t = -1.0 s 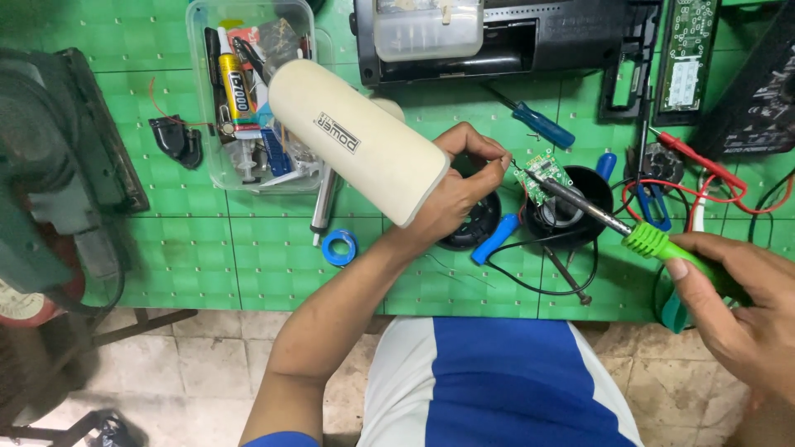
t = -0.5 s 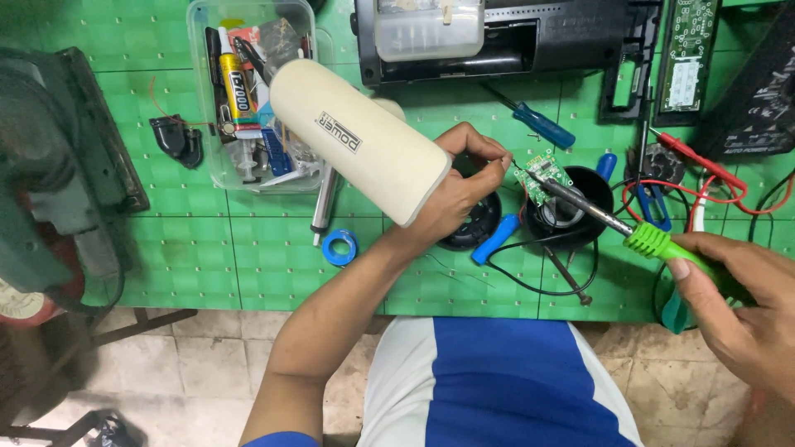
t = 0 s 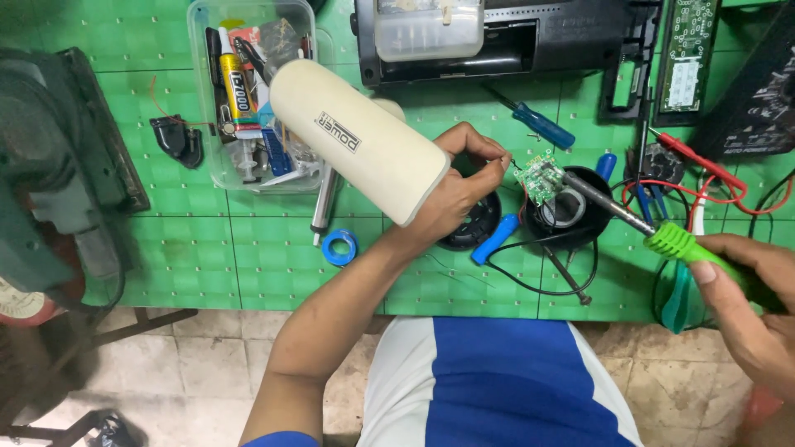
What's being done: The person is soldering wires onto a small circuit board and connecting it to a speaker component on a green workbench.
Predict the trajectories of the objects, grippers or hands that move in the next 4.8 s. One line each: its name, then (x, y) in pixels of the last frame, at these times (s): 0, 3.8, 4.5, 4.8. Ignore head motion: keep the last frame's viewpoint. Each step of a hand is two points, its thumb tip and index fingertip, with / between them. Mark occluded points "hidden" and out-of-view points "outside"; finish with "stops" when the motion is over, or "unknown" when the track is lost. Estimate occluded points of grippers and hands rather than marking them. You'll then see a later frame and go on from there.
green-handled soldering iron: (671, 240) hidden outside outside
tiny green circuit board with thin wires: (512, 161) hidden (528, 142) (515, 140)
left hand: (504, 158)/(497, 162) (508, 177)/(529, 155) (521, 162)/(528, 153) (516, 159)/(492, 139)
right hand: (702, 268)/(704, 237) (730, 215)/(728, 195) (570, 174)/(558, 146) (577, 167)/(563, 141)

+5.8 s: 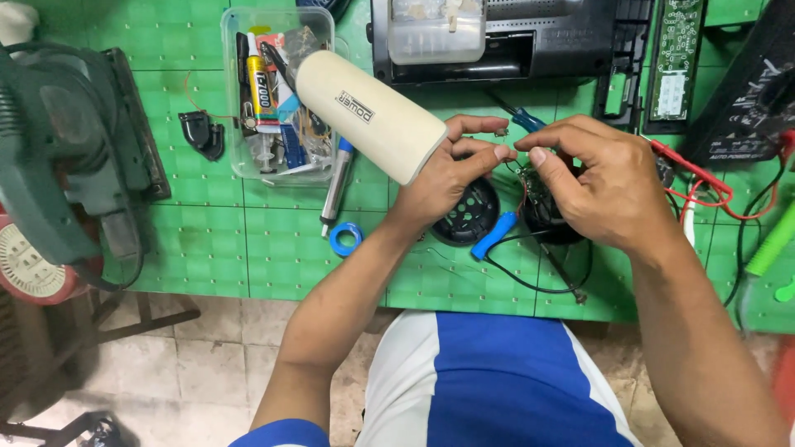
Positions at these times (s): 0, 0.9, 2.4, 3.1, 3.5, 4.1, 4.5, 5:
tiny green circuit board with thin wires: (502, 132) (505, 135) (523, 130) (506, 139) (506, 135) stops
left hand: (504, 149)/(504, 125) (508, 154)/(505, 131) (499, 138)/(500, 144) (496, 143)/(496, 147) (494, 136)/(494, 145) (500, 135)/(497, 140) (499, 135)/(496, 138) (490, 135)/(492, 145)
right hand: (537, 152)/(522, 146) (520, 157)/(525, 153) (540, 129)/(544, 143) (524, 156)/(514, 152) (541, 149)/(530, 143) (511, 153)/(507, 155) (512, 154)/(507, 157) (518, 225)/(514, 223)

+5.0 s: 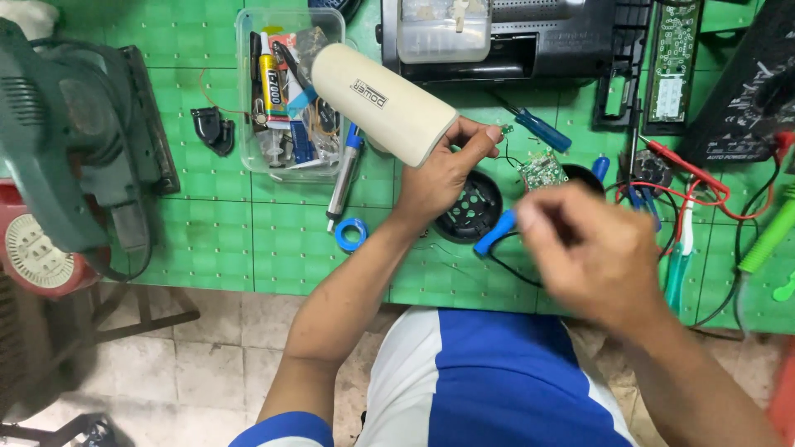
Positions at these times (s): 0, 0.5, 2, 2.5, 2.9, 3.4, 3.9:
green-handled soldering iron: (786, 209) (786, 209) (788, 202) (745, 205) (701, 208) (631, 212) (611, 206)
right hand: (522, 214)/(518, 213) (398, 288)/(414, 247) (771, 216)/(760, 240) unknown

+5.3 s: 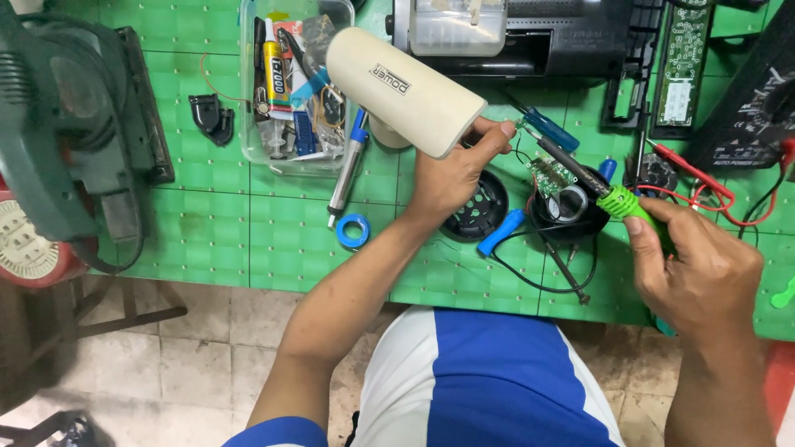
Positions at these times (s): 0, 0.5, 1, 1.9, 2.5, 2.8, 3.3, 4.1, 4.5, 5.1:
green-handled soldering iron: (620, 204) (626, 208) (638, 212) (636, 212) (647, 217) (647, 217) (640, 215) (655, 224) (659, 222) outside
right hand: (634, 215)/(644, 206) (643, 221)/(651, 210) (639, 217)/(648, 209) (639, 215)/(648, 211) (645, 219)/(654, 209) (638, 219)/(651, 207) (636, 214)/(649, 206) (639, 216)/(651, 208) (639, 213)/(651, 205) outside

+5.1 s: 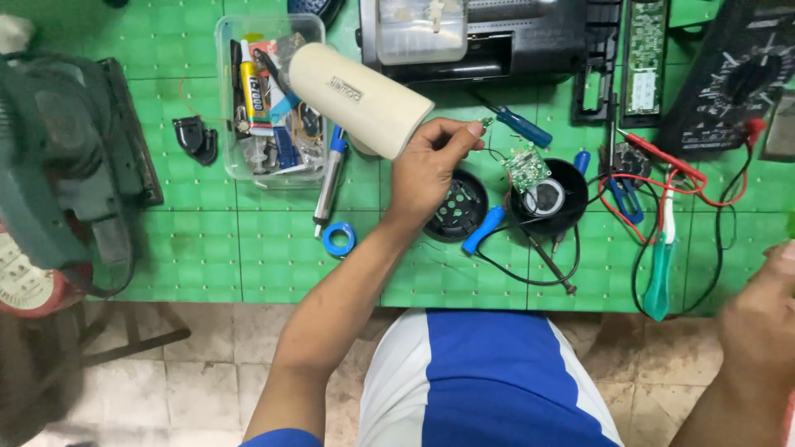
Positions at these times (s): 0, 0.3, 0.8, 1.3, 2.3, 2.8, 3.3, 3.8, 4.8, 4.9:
green-handled soldering iron: (790, 226) outside (792, 181) stops
tiny green circuit board with thin wires: (487, 123) (487, 121) (488, 120) (493, 122) (493, 129) (495, 131) (499, 130) stops
left hand: (478, 124)/(479, 137) (481, 123)/(483, 134) (481, 124)/(484, 132) (489, 123)/(489, 127) (489, 127)/(488, 127) (480, 122)/(489, 123) (502, 146)/(500, 136) (506, 145)/(501, 141) (505, 150)/(498, 151) (504, 150)/(497, 150)
right hand: (782, 244)/(784, 250) outside (767, 188)/(775, 210) unknown

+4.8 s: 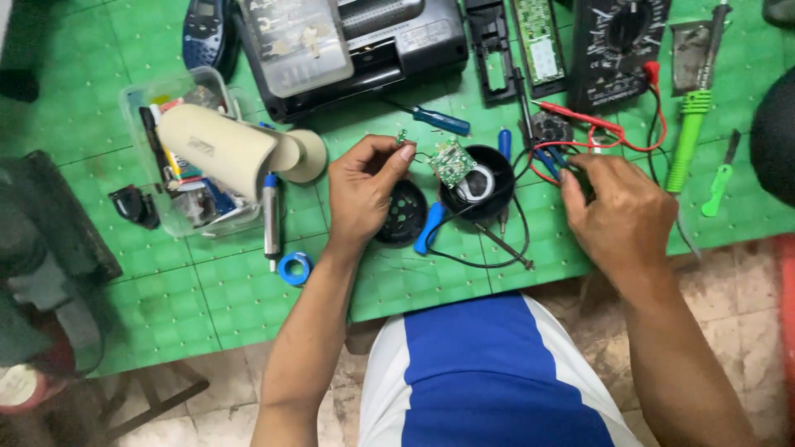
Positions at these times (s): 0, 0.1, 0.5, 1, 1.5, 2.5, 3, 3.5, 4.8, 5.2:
blue-handled wire cutters: (555, 160) (555, 160) (575, 171) (604, 186) (515, 176) (453, 174) (448, 176) (448, 175) (443, 176) (442, 177)
left hand: (410, 150)/(406, 151) (409, 150)/(404, 151) (404, 152)/(405, 151) (413, 161)/(407, 153) (411, 159)/(397, 138) (415, 165)/(396, 134) (415, 165)/(397, 134) (416, 166)/(397, 130) stops
right hand: (568, 171)/(573, 162) (557, 166)/(572, 150) (569, 171)/(580, 159) (615, 196)/(616, 177) (520, 179)/(511, 159) (463, 172)/(457, 158) (460, 172)/(451, 161) (462, 172)/(452, 159) (449, 176)/(449, 161) (447, 175)/(446, 160)

